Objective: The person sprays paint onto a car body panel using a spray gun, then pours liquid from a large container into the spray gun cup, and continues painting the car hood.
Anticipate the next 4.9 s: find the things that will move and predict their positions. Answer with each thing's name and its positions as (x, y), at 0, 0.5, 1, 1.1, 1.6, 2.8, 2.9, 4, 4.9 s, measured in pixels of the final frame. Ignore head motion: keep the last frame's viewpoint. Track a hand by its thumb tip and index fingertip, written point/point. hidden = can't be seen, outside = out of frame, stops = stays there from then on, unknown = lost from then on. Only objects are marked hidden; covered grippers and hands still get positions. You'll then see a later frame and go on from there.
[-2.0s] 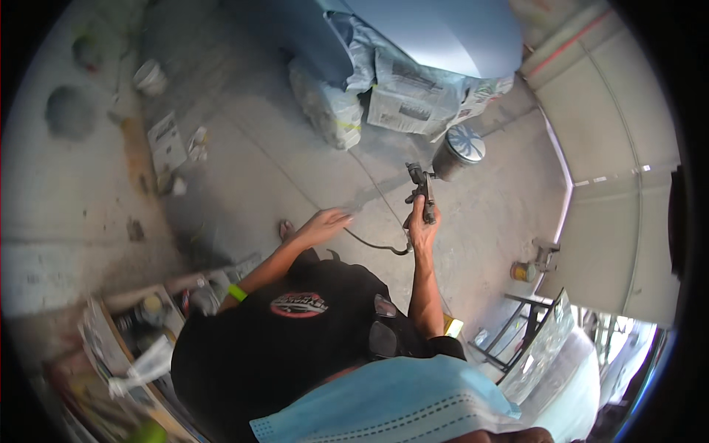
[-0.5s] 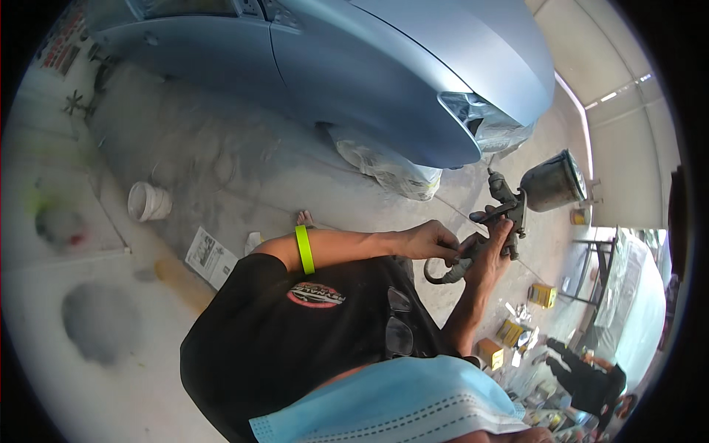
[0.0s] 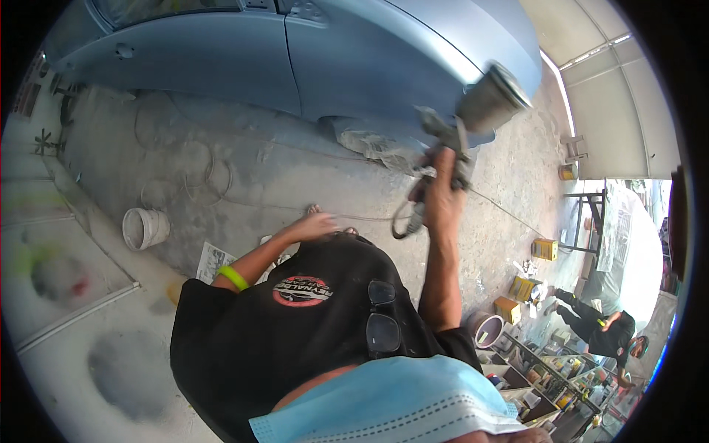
metal spray gun with paint cup: (463, 127) (488, 174) (497, 223) (474, 207) (374, 153) (336, 162) (358, 172) (315, 153) (516, 226)
long dark air hose: (395, 225) (390, 220) (392, 223) (376, 223) (299, 201) (270, 215) (278, 215) (279, 225) (393, 238)
left hand: (338, 230)/(340, 220) (279, 266)/(276, 266) (258, 237)/(260, 241) (255, 227)/(260, 234) (319, 226)/(320, 226) (211, 238)/(203, 249) (215, 237)/(207, 248) (239, 261)/(242, 267) (307, 213)/(290, 226)
right hand: (452, 151)/(435, 150) (477, 185)/(461, 185) (482, 219)/(470, 220) (452, 211)/(441, 213) (351, 169)/(344, 172) (320, 181)/(328, 181) (336, 190)/(342, 191) (322, 175)/(323, 169) (495, 235)/(492, 234)

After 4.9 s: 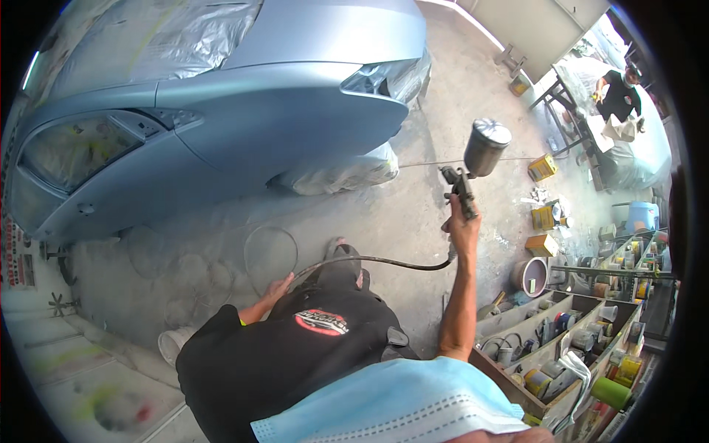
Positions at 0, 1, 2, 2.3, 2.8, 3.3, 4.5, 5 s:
metal spray gun with paint cup: (469, 173) (525, 2) outside outside outside outside outside outside
long dark air hose: (366, 258) (493, 106) (463, 44) (445, 39) (412, 28) (330, 6) (419, 49) (328, 25)
left hand: (290, 277)/(284, 294) (403, 203)/(398, 216) (426, 181)/(436, 202) (423, 148)/(432, 166) (389, 162)/(403, 175) (371, 181)/(389, 188) (374, 187)/(383, 202) (353, 215)/(372, 231)
right hand: (453, 197)/(451, 197) (527, 7)/(523, 14) outside outside outside outside outside outside

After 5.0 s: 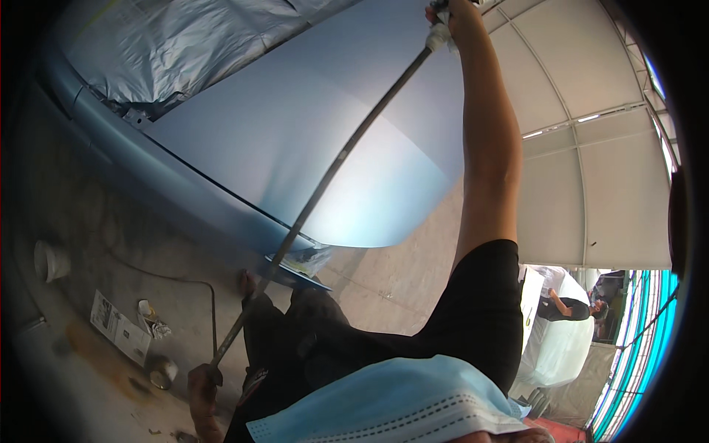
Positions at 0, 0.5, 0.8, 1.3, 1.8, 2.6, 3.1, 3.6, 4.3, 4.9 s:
metal spray gun with paint cup: (443, 10) (500, 91) (524, 164) (525, 159) (423, 8) (519, 192) (520, 183) (402, 40) (508, 207) (505, 186)
long dark air hose: (321, 186) (373, 249) (401, 274) (380, 276) (262, 214) (377, 297) (351, 295) (237, 237) (343, 306) (315, 307)
left hand: (206, 372)/(218, 382) (204, 364)/(213, 375) (231, 356)/(231, 368) (214, 347)/(220, 361) (171, 362)/(181, 370) (207, 354)/(210, 367) (183, 337)/(191, 351) (141, 347)/(145, 358) (166, 330)/(174, 342) (155, 323)/(165, 338)
right hand: outside (506, 82)/(488, 90) (528, 161)/(513, 165) (527, 149)/(512, 157) outside (523, 189)/(508, 194) (521, 174)/(508, 180) outside/(400, 13) (513, 207)/(497, 212) (510, 182)/(493, 191)

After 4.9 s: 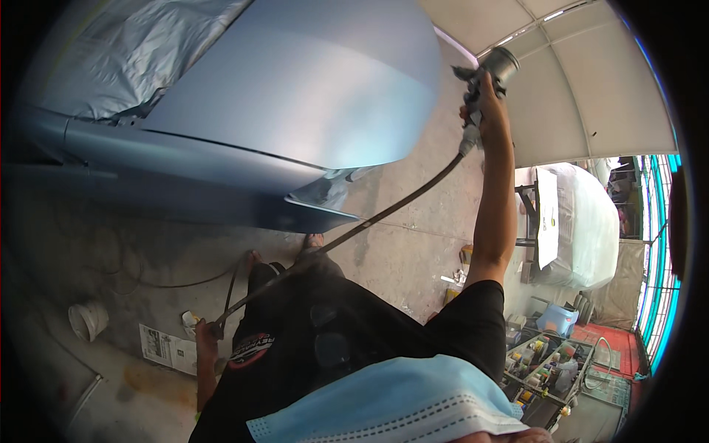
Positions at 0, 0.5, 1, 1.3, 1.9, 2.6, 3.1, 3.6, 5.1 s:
metal spray gun with paint cup: (483, 78) (323, 2) (478, 99) (499, 142) (445, 79) (428, 107) (494, 167) (476, 146) (484, 206)
long dark air hose: (346, 236) (230, 230) (338, 247) (358, 246) (282, 274) (253, 279) (323, 268) (278, 291) (283, 290)
left hand: (202, 320)/(216, 330) (168, 346)/(180, 355) (187, 326)/(199, 335) (210, 320)/(217, 334) (166, 322)/(177, 331) (146, 324)/(154, 335) (181, 322)/(189, 333) (164, 316)/(170, 327) (167, 310)/(175, 323)
right hand: (486, 72)/(474, 86) outside (484, 101)/(470, 112) (501, 135)/(489, 141) (451, 77)/(435, 95) (437, 113)/(417, 126) (495, 164)/(482, 170) (480, 148)/(462, 161) (483, 206)/(469, 211)

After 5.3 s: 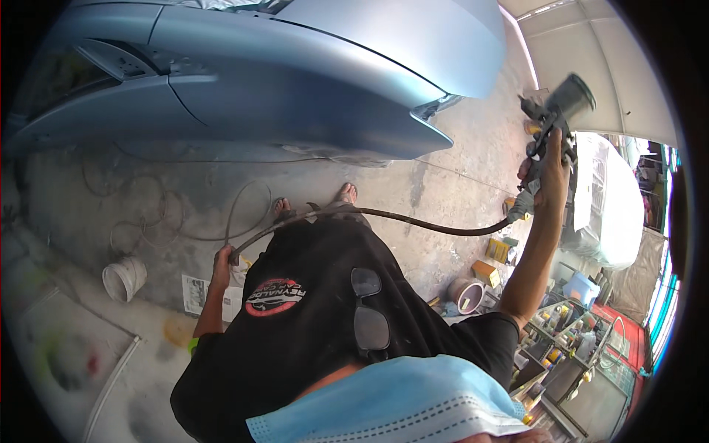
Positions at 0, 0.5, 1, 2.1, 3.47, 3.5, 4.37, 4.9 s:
metal spray gun with paint cup: (553, 117) (470, 33) (544, 143) (290, 54) (521, 210) (526, 202) (547, 50) (542, 25)
long dark air hose: (370, 212) (281, 189) (376, 223) (241, 213) (442, 227) (449, 223) (515, 133) (529, 112)
left hand: (227, 247)/(234, 260) (190, 258)/(197, 268) (211, 257)/(218, 270) (188, 267)/(195, 278) (352, 247)/(341, 255) (360, 244)/(348, 251) (447, 200)/(452, 213) (497, 193)/(496, 200)
right hand: (557, 128)/(540, 138) (501, 37)/(423, 55) (546, 155)/(526, 158) (278, 52)/(292, 92) (517, 231)/(501, 225) (522, 224)/(506, 217) (549, 57)/(541, 63) (539, 30)/(534, 33)

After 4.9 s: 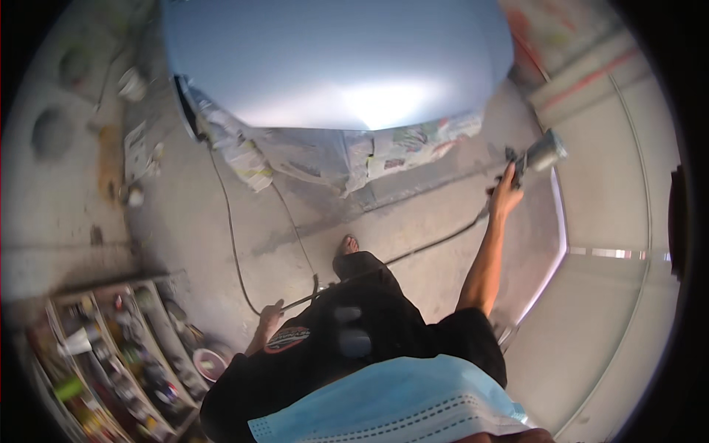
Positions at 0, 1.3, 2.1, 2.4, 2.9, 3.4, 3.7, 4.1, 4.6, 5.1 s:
metal spray gun with paint cup: (525, 163) (559, 187) (556, 15) (524, 29) (507, 36) outside outside outside (528, 48) outside
long dark air hose: (388, 262) (500, 269) (557, 141) (551, 134) (551, 129) (541, 55) (535, 47) (553, 90) (563, 120) (547, 60)
left hand: (282, 304)/(281, 312) (438, 342)/(444, 349) (510, 237)/(511, 250) (536, 226)/(540, 234) (554, 225)/(558, 230) (558, 145)/(562, 157) (554, 135)/(559, 146) (548, 181)/(555, 190) (558, 201)/(565, 209) (555, 140)/(559, 149)
right hand: (509, 163)/(501, 170) (560, 219)/(547, 205) (563, 29)/(549, 29) (532, 41)/(517, 41) (516, 45)/(502, 48) outside outside outside (536, 53)/(524, 53) outside

